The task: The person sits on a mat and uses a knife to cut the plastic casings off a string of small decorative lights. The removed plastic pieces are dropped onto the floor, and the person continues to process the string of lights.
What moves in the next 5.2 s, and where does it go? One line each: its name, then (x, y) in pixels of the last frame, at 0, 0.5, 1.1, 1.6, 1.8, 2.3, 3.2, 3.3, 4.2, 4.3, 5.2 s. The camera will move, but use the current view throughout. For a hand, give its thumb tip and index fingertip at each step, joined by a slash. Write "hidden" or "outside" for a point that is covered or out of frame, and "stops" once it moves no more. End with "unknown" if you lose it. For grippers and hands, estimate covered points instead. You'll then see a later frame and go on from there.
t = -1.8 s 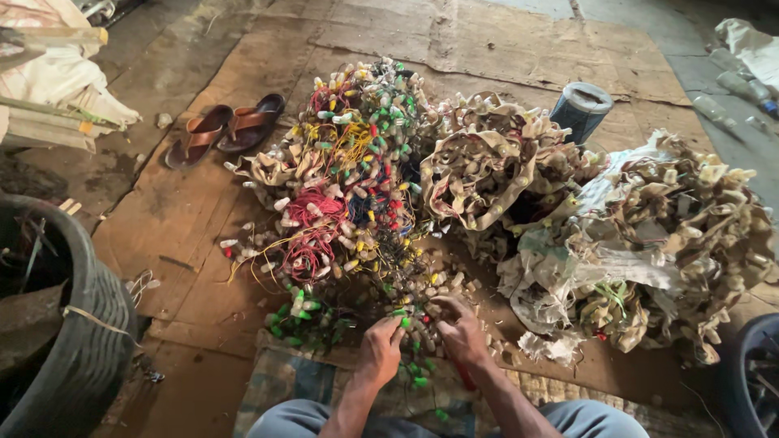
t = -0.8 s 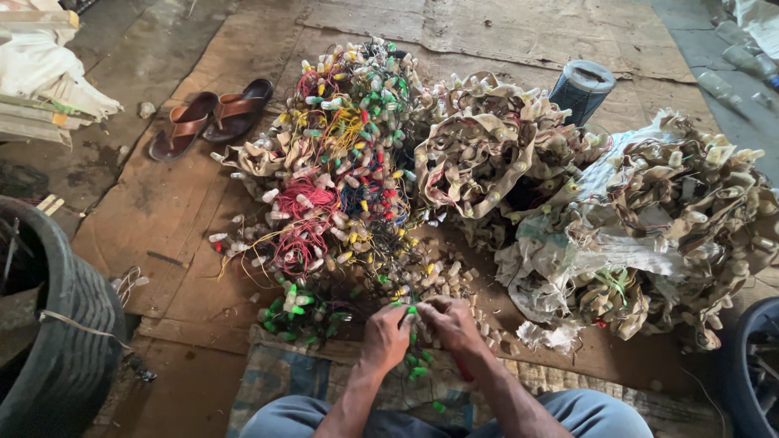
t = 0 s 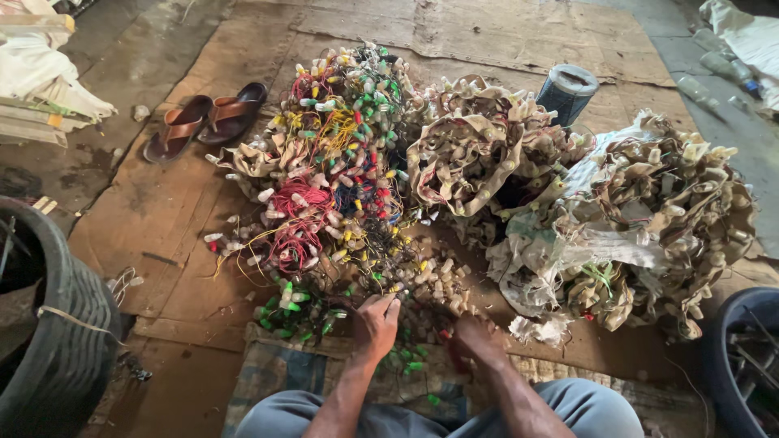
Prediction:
red-handled cutting tool: (450, 338) (413, 320) (399, 324) (402, 321) (396, 312) (431, 311) (446, 343) stops
string of green decorative lights: (404, 338) (388, 331) (384, 329) (387, 331) (385, 331) (386, 333) (411, 340) (413, 337) (409, 328) stops
left hand: (396, 301)/(397, 291) (371, 287)/(367, 281) (368, 288)/(365, 283) (372, 290)/(370, 284) (369, 289)/(366, 284) (362, 280)/(369, 288) (410, 329)/(418, 306) (408, 325)/(415, 301) (402, 308)/(402, 300) (400, 308)/(401, 299) (400, 309)/(392, 287)
right hand: (448, 323)/(462, 323) (413, 327)/(414, 339) (400, 341)/(411, 354) (399, 337)/(407, 328) (392, 332)/(400, 345) (429, 320)/(432, 328) (422, 322)/(419, 321) (421, 318)/(415, 318) (415, 302)/(411, 302) (421, 309)/(417, 293) (428, 291)/(422, 291)

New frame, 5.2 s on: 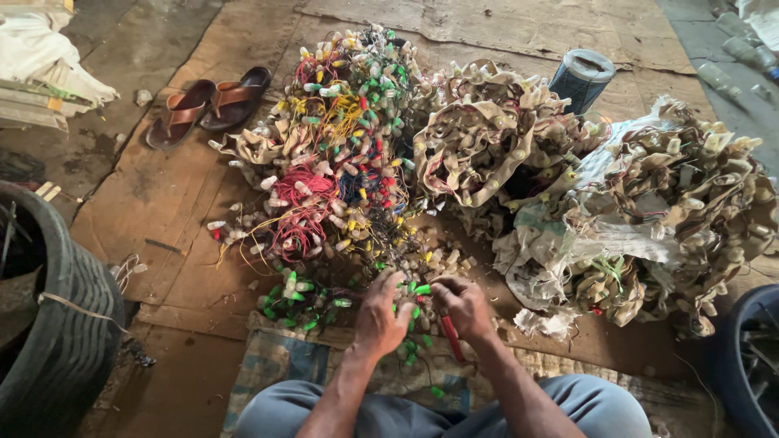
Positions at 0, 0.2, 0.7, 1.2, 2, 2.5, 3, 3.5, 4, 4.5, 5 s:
red-handled cutting tool: (450, 333) (450, 333) (450, 333) (444, 327) (405, 307) (401, 311) (400, 312) (435, 305) (456, 350) stops
string of green decorative lights: (415, 322) (416, 324) (414, 325) (402, 327) (390, 327) (389, 326) (388, 328) (393, 325) (388, 321) (413, 331) (415, 324)
left hand: (406, 304)/(399, 281) (412, 306)/(414, 290) (410, 296)/(409, 289) (389, 287)/(388, 285) (372, 277)/(369, 273) (374, 278)/(371, 273) (377, 281)/(375, 276) (366, 274)/(370, 271) (368, 273)/(370, 271) (405, 308)/(410, 289) (410, 308)/(412, 296)
right hand: (435, 286)/(429, 286) (424, 294)/(418, 292) (426, 291)/(420, 288) (440, 329)/(451, 330) (405, 332)/(407, 331) (401, 333)/(401, 328) (392, 327)/(401, 334) (435, 311)/(444, 313) (394, 355)/(396, 340) (417, 315)/(411, 301) (424, 287)/(422, 307)

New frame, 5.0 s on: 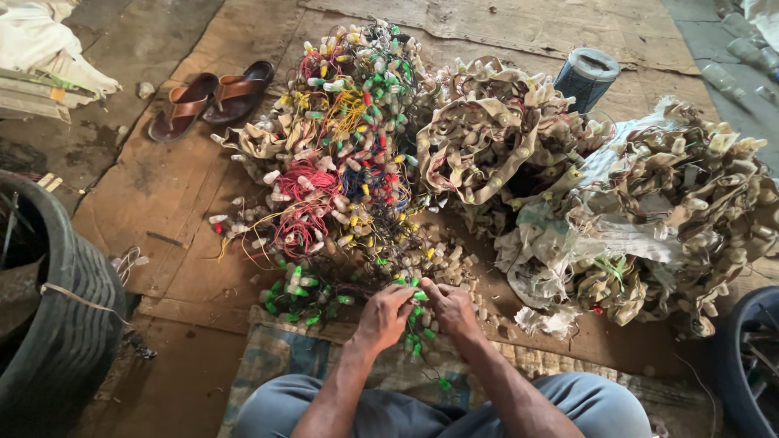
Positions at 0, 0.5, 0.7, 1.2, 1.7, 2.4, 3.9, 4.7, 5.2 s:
red-handled cutting tool: (458, 341) (458, 341) (458, 341) (458, 341) (458, 341) (458, 341) (406, 298) (411, 307) (449, 290)
string of green decorative lights: (416, 319) (415, 318) (415, 318) (415, 319) (414, 317) (416, 318) (397, 321) stops
left hand: (411, 303)/(413, 291) (403, 300)/(408, 289) (402, 300)/(408, 289) (403, 297)/(407, 288) (402, 296)/(404, 290) (408, 298)/(409, 287) (376, 275)/(371, 269) stops
right hand: (426, 282)/(423, 302) (423, 293)/(417, 287) (425, 292)/(421, 293) (436, 297)/(423, 285) (433, 295)/(431, 274) (426, 286)/(421, 279) (434, 334)/(428, 326) (402, 313)/(409, 334) (446, 296)/(456, 289)

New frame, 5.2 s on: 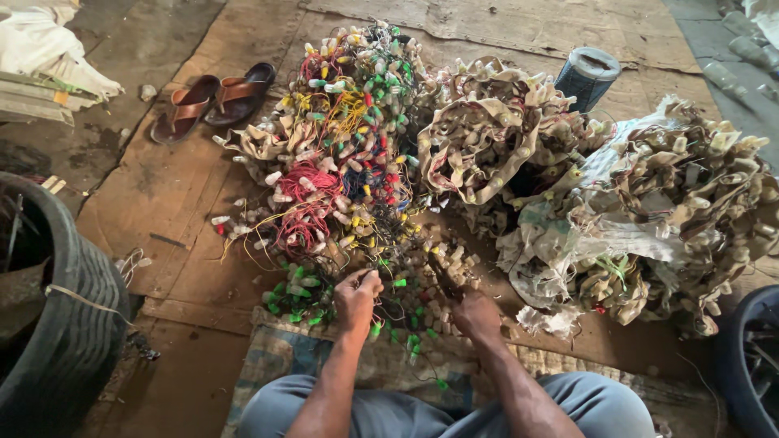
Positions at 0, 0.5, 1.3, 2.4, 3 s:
red-handled cutting tool: (450, 290) (478, 320) stops
string of green decorative lights: (396, 319) (387, 311) (416, 320) stops
left hand: (373, 271)/(377, 270) (369, 273)/(370, 273) (412, 304)/(414, 284) (403, 298)/(407, 288) (402, 299)/(396, 275)
right hand: (447, 296)/(457, 290) (380, 332)/(389, 318) (421, 288)/(417, 292) (437, 296)/(429, 287) (427, 281)/(421, 287)

